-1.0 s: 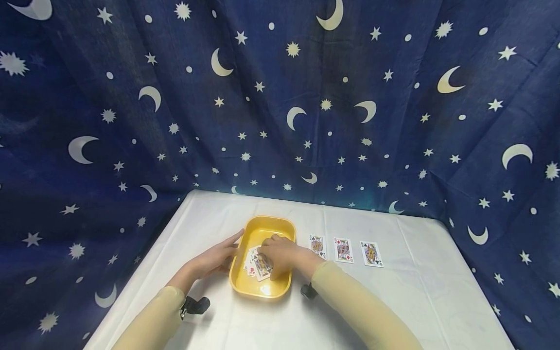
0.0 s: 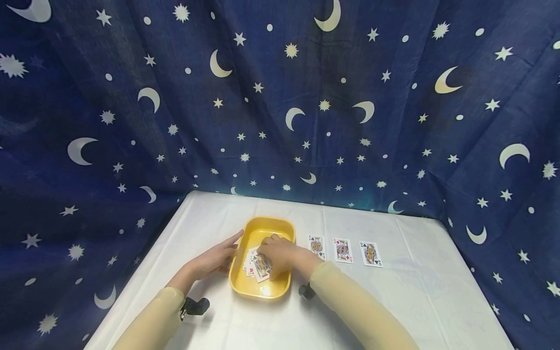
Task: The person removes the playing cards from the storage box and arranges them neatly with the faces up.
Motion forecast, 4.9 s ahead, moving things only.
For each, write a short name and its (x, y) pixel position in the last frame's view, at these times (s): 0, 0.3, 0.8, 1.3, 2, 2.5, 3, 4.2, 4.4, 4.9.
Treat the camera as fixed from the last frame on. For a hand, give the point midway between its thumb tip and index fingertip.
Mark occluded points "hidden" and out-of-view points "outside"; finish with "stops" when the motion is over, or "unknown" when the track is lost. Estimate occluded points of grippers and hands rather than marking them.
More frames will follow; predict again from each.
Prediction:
king of spades playing card: (263, 266) (262, 260) (284, 240) (341, 234) (382, 246) (391, 252) (395, 255) stops
right hand: (264, 267) (265, 262) (287, 242) (346, 235) (388, 249) (399, 255) (401, 259) stops

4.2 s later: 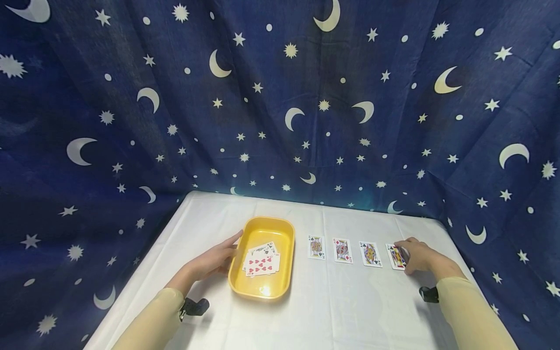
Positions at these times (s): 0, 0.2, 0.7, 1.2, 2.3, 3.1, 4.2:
right hand: (405, 261) (405, 260) (405, 259) (404, 254) (332, 227) (267, 263) (262, 273)

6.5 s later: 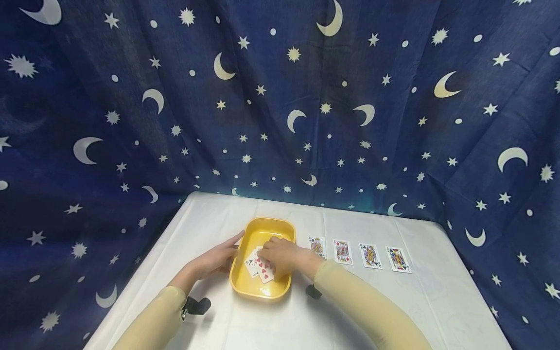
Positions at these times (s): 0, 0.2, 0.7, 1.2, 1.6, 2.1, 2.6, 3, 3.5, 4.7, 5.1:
nine of hearts playing card: (265, 267) (264, 267) (268, 256) (297, 237) (329, 231) (364, 237) (407, 253) (423, 262) stops
right hand: (267, 269) (266, 268) (267, 258) (299, 238) (331, 232) (366, 239) (412, 257) (430, 266) (430, 266) (430, 262) (420, 254)

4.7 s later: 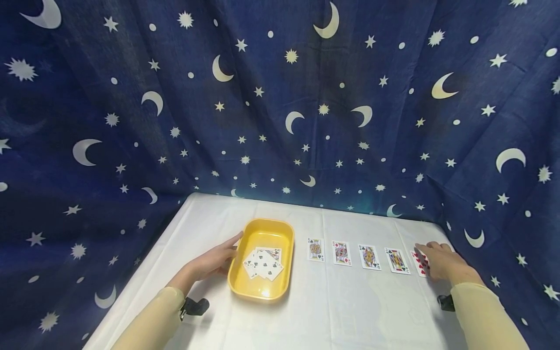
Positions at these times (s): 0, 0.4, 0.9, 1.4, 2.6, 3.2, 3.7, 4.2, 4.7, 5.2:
right hand: (429, 264) (419, 255) (382, 237) (342, 232) (271, 245) (266, 261) (267, 263) (267, 264) (269, 268) (268, 268)

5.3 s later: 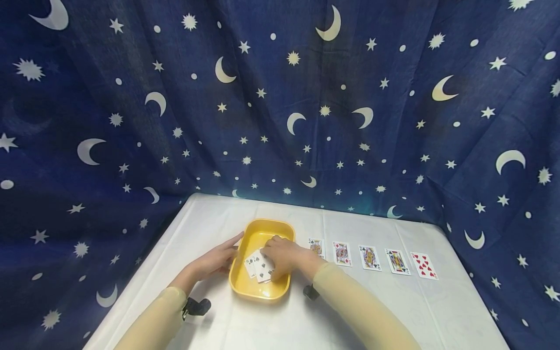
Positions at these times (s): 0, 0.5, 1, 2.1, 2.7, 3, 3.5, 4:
five of spades playing card: (263, 267) (265, 256) (282, 237) (322, 253) (321, 270) (320, 277) (317, 284) (317, 285)
right hand: (269, 269) (266, 259) (285, 238) (328, 253) (327, 271) (325, 279) (322, 286) (322, 288)

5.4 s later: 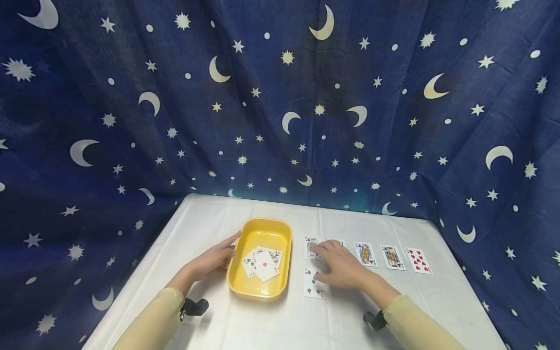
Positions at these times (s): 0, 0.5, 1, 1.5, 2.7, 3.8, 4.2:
right hand: (315, 264) (294, 253) (275, 254) (267, 263) (267, 268) stops

